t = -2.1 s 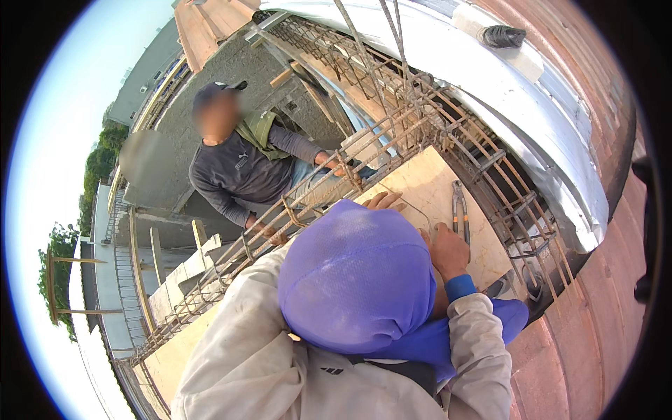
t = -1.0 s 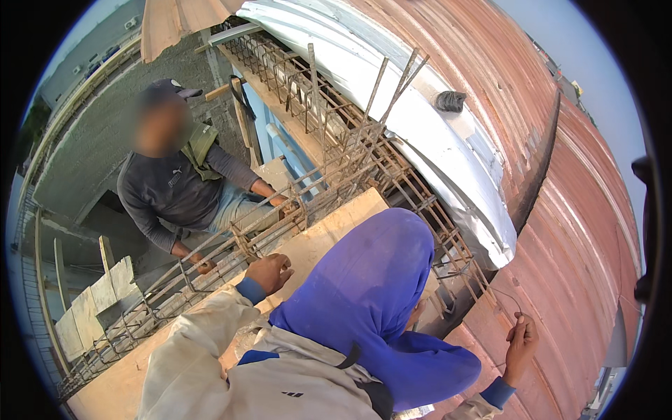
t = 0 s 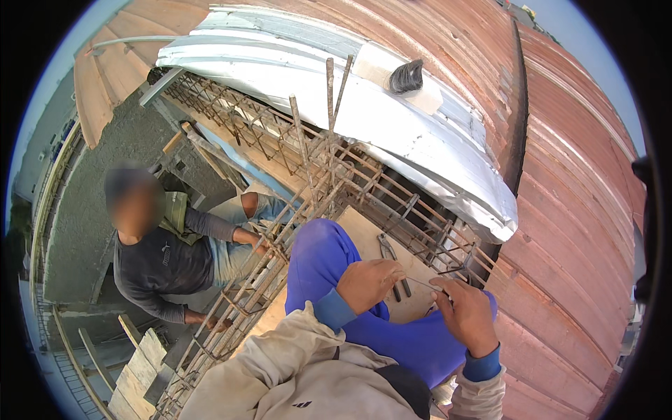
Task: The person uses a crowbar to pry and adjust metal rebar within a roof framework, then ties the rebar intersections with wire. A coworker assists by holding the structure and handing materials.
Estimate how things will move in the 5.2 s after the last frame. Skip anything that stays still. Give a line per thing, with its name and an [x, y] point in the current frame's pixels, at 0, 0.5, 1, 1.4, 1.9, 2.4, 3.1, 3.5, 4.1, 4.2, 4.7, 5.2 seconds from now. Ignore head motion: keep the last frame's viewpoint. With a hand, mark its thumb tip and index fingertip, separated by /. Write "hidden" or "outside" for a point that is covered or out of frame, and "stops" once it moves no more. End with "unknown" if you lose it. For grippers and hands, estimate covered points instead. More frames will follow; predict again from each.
bent length of tie wire: [418, 281] [460, 267] [450, 292] [444, 273] [450, 284] [436, 254] [412, 206] [364, 184] [341, 182] stops
left hand: [401, 277]/[397, 273] [325, 172]/[315, 154] [324, 179]/[320, 170] [332, 187]/[320, 171] [403, 286]/[409, 271] [440, 285]/[439, 276] [355, 182]/[344, 175] [327, 192]/[320, 186] [332, 188]/[320, 183] [335, 188]/[319, 181] [326, 194]/[317, 187] [328, 187]/[320, 187]
right hand: [440, 298]/[443, 291] [465, 276]/[465, 274] [455, 293]/[456, 292] [450, 277]/[453, 279] [455, 287]/[459, 287] [463, 307]/[465, 306] [419, 211]/[416, 205] [373, 185]/[368, 183] [353, 179]/[355, 183] stops

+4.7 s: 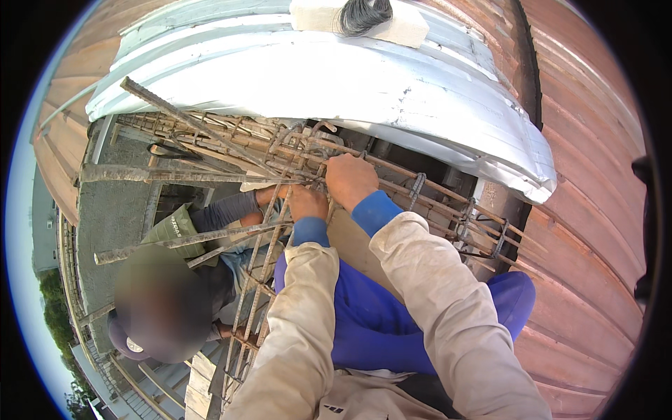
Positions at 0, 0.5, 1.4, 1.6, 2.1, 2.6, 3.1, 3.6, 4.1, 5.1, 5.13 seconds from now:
bent length of tie wire: [320, 175] [318, 178] [332, 174] [334, 173] [324, 171] [327, 167] [328, 166] [336, 160] [342, 153] [325, 178] [322, 177]
left hand: [311, 192]/[299, 185] [308, 187]/[301, 187] [326, 187]/[328, 187] [339, 179]/[342, 175] [323, 180]/[309, 178] [323, 173]/[320, 173] [328, 168]/[322, 169] [331, 168]/[321, 168] [333, 163]/[323, 163] [326, 171]/[319, 175] [325, 171]/[318, 175]
right hand: [336, 176]/[337, 178] [336, 172]/[337, 176] [340, 167]/[347, 163] [328, 171]/[337, 165] [330, 167]/[337, 160] [334, 164]/[340, 161] [330, 169]/[337, 167] [340, 160]/[344, 156] [345, 153]/[350, 148] [329, 191]/[326, 185] [327, 184]/[326, 179]

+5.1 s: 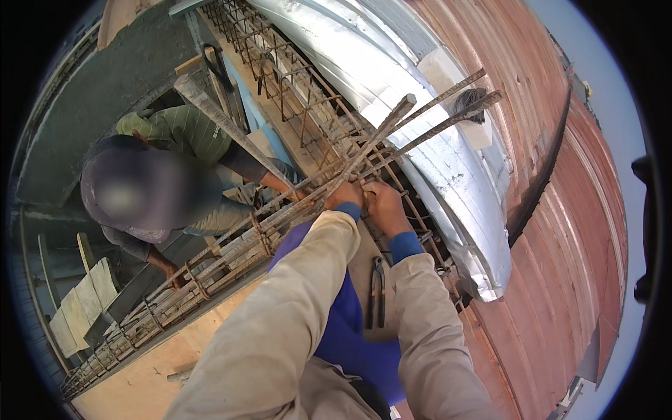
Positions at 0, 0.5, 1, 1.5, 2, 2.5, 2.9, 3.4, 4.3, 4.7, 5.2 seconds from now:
pincers with orange and black handles: [376, 291] [376, 291] [376, 291] [376, 291] [376, 291] [376, 291] [376, 291] [376, 291] [377, 284] [398, 293] [421, 309]
left hand: [363, 182]/[352, 180] [360, 181]/[353, 182] [368, 173]/[369, 174] [379, 189]/[371, 179] [364, 179]/[356, 161] [261, 201]/[263, 184] [214, 342]/[209, 339] [232, 365]/[225, 366] [356, 236]/[353, 234] [379, 202]/[376, 203] [382, 205]/[379, 206]
right hand: [366, 192]/[365, 187] [372, 176]/[377, 179] [393, 170]/[398, 178] [406, 182]/[415, 175] [413, 403]/[417, 404] [343, 407]/[350, 407] [346, 406]/[348, 408] [344, 401]/[349, 404] [363, 302]/[388, 295] [393, 305]/[391, 303] [408, 317]/[406, 311]

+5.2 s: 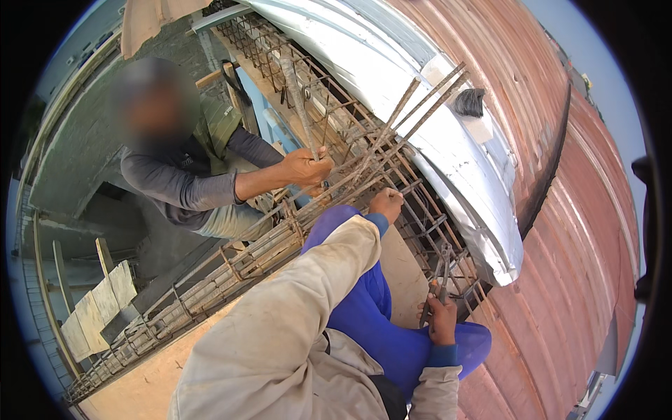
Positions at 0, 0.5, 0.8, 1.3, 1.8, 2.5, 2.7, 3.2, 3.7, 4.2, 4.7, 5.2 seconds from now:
pincers with orange and black handles: [442, 283] [418, 285] [413, 281] [410, 278] [421, 283] [412, 280] [414, 281] [416, 286] [416, 283] [419, 275] [434, 189] [420, 168]
left hand: [399, 194]/[396, 197] [367, 230]/[367, 226] [230, 185]/[233, 168] [300, 178]/[293, 149] [407, 208]/[400, 211] [421, 213]/[416, 220] [423, 216]/[419, 222] [423, 219]/[418, 224] [422, 217]/[418, 222] [417, 216]/[410, 223] [412, 188]/[418, 189] [424, 195]/[430, 198]
right hand: [431, 294]/[428, 290] [410, 299]/[409, 299] [404, 294]/[404, 289] [402, 295]/[403, 290] [413, 297]/[420, 284] [411, 298]/[417, 284] [412, 298]/[418, 287] [412, 299]/[417, 291] [413, 297]/[418, 287] [420, 296]/[426, 283] [454, 208]/[445, 189] [433, 176]/[425, 173]

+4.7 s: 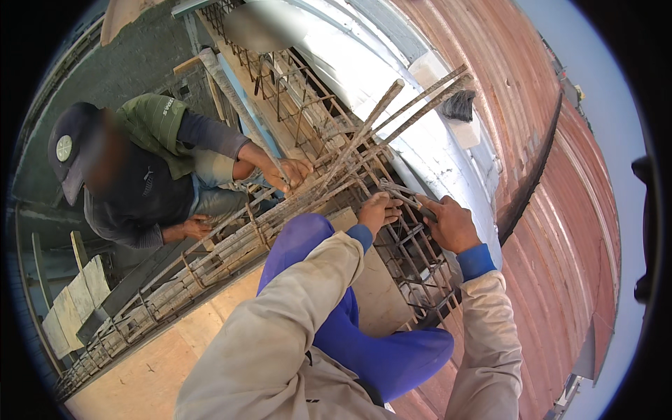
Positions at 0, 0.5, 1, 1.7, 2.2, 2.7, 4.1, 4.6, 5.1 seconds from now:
pincers with orange and black handles: [412, 201] [399, 176] [406, 193] [396, 222] [410, 204] [411, 213] [414, 198] [406, 201] [413, 201]
left hand: [388, 194]/[394, 196] [400, 203]/[407, 206] [379, 177]/[399, 178] [388, 186]/[394, 189] [388, 179]/[395, 182] [387, 182]/[396, 190] [384, 177]/[392, 182] [392, 177]/[399, 182] [392, 178]/[399, 184]
right hand: [432, 222]/[424, 200] [412, 185]/[403, 180] [398, 204]/[411, 202] [395, 236]/[400, 235] [409, 214]/[420, 210] [404, 210]/[406, 220] [402, 186]/[414, 205] [410, 212]/[420, 206] [409, 213]/[417, 219]

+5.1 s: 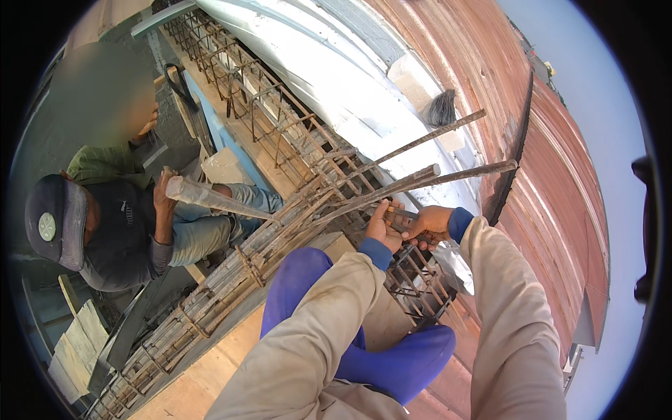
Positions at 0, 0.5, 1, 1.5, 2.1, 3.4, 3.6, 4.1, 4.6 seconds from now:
pincers with orange and black handles: [407, 222] [411, 210] [409, 205] [414, 208] [381, 325] [415, 348] [402, 349] [399, 367] [399, 367]
short piece of tie wire: hidden hidden hidden hidden hidden [378, 317] [365, 314] [379, 293] [372, 279]
left hand: [382, 198]/[390, 203] [383, 192]/[391, 194] [383, 194]/[390, 197] [383, 191]/[387, 194] [373, 292]/[365, 293] [378, 310]/[381, 300] [371, 300]/[371, 299] [381, 280]/[375, 276] [347, 184]/[326, 173]
right hand: [405, 235]/[412, 239] [413, 220]/[420, 220] [411, 216]/[417, 214] [412, 217]/[417, 212] [367, 315]/[360, 311] [382, 324]/[370, 325] [371, 330]/[361, 333] [384, 307]/[377, 303] [374, 289]/[367, 286]

